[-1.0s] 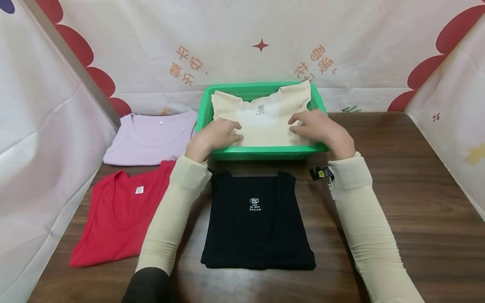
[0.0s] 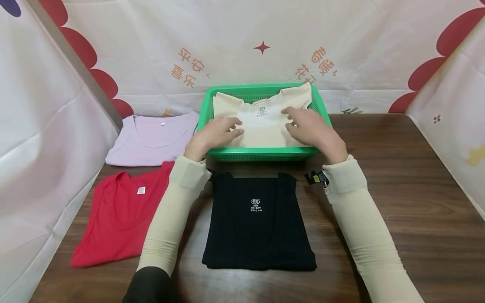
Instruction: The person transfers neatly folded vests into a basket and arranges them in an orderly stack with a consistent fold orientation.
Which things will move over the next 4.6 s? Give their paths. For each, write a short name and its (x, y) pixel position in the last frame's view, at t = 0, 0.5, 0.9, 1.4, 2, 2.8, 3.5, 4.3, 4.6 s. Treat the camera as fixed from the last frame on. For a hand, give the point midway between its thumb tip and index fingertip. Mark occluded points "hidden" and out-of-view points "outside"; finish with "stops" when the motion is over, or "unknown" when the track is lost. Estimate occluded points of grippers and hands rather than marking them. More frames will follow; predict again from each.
black folded vest: (258, 222) (258, 222) (258, 222) (258, 222) (258, 221) (265, 209) (265, 206) (270, 206) (273, 206)
left hand: (251, 126) (264, 122) (241, 162) (230, 196) (239, 201) (247, 194) (248, 199) (249, 196) (249, 195)
right hand: (292, 116) (302, 115) (312, 163) (312, 200) (298, 202) (299, 193) (293, 196) (303, 192) (307, 191)

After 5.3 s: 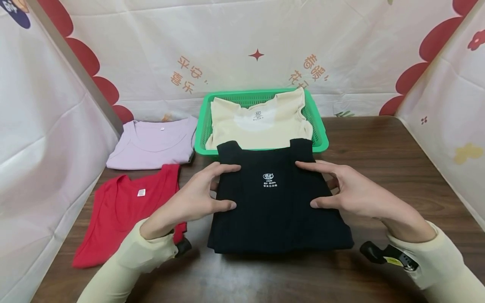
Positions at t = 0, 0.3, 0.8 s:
black folded vest: (274, 199) (275, 189) (270, 170)
left hand: (246, 187) (246, 178) (243, 165)
right hand: (310, 183) (310, 175) (309, 161)

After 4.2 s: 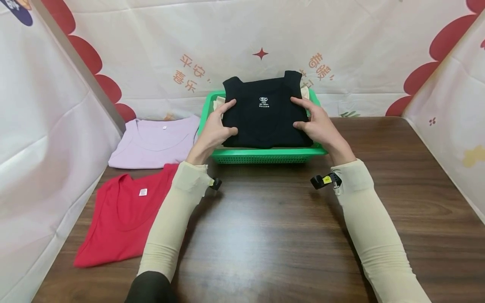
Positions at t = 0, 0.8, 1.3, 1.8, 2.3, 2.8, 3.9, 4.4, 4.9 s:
black folded vest: (266, 113) (266, 117) (266, 118) (265, 119) (264, 121) (264, 122) stops
right hand: (300, 110) (299, 113) (298, 114) (298, 116) (298, 117) stops

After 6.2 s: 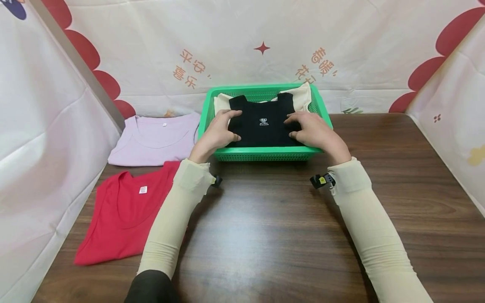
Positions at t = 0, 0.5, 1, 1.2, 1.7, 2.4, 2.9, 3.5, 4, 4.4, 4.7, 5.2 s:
red folded vest: (131, 214) (131, 214) (131, 214) (131, 214) (131, 214) (131, 214) (131, 214) (131, 214) (131, 214) (131, 214) (138, 226) (136, 223)
left hand: (249, 125) (254, 125) (258, 133) (258, 133) (259, 127) (256, 123) (255, 133) (215, 154) (166, 169) (131, 181) (115, 191) (113, 202)
right hand: (295, 128) (293, 126) (291, 131) (291, 130) (293, 127) (290, 123) (267, 133) (221, 174) (189, 197) (180, 200) (177, 201) (176, 204)

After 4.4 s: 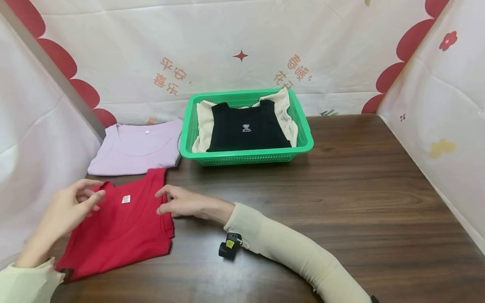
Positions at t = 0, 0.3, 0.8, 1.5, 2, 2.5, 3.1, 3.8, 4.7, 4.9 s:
red folded vest: (120, 225) (116, 228) (116, 228) (127, 225) (130, 222) (129, 219) (140, 194) (191, 165) (237, 133) (244, 129)
left hand: (112, 189) (95, 200) (93, 212) (114, 204) (118, 205) (114, 205) (120, 180) (160, 158) (212, 125) (218, 121)
right hand: (164, 205) (160, 206) (159, 210) (163, 211) (165, 206) (169, 200) (176, 174) (221, 148) (273, 120) (279, 116)

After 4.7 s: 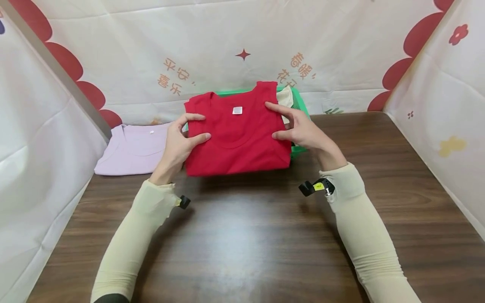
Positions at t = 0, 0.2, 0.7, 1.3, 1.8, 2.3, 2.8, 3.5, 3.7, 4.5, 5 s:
red folded vest: (237, 133) (244, 129) (252, 121) (252, 119) (252, 120) (251, 117) (251, 115) (250, 118) stops
left hand: (215, 125) (221, 121) (227, 114) (228, 113) (228, 113) (226, 116) (226, 118) (228, 121) stops
right hand: (275, 120) (282, 115) (287, 106) (288, 105) (288, 107) (286, 109) (287, 110) (286, 115) stops

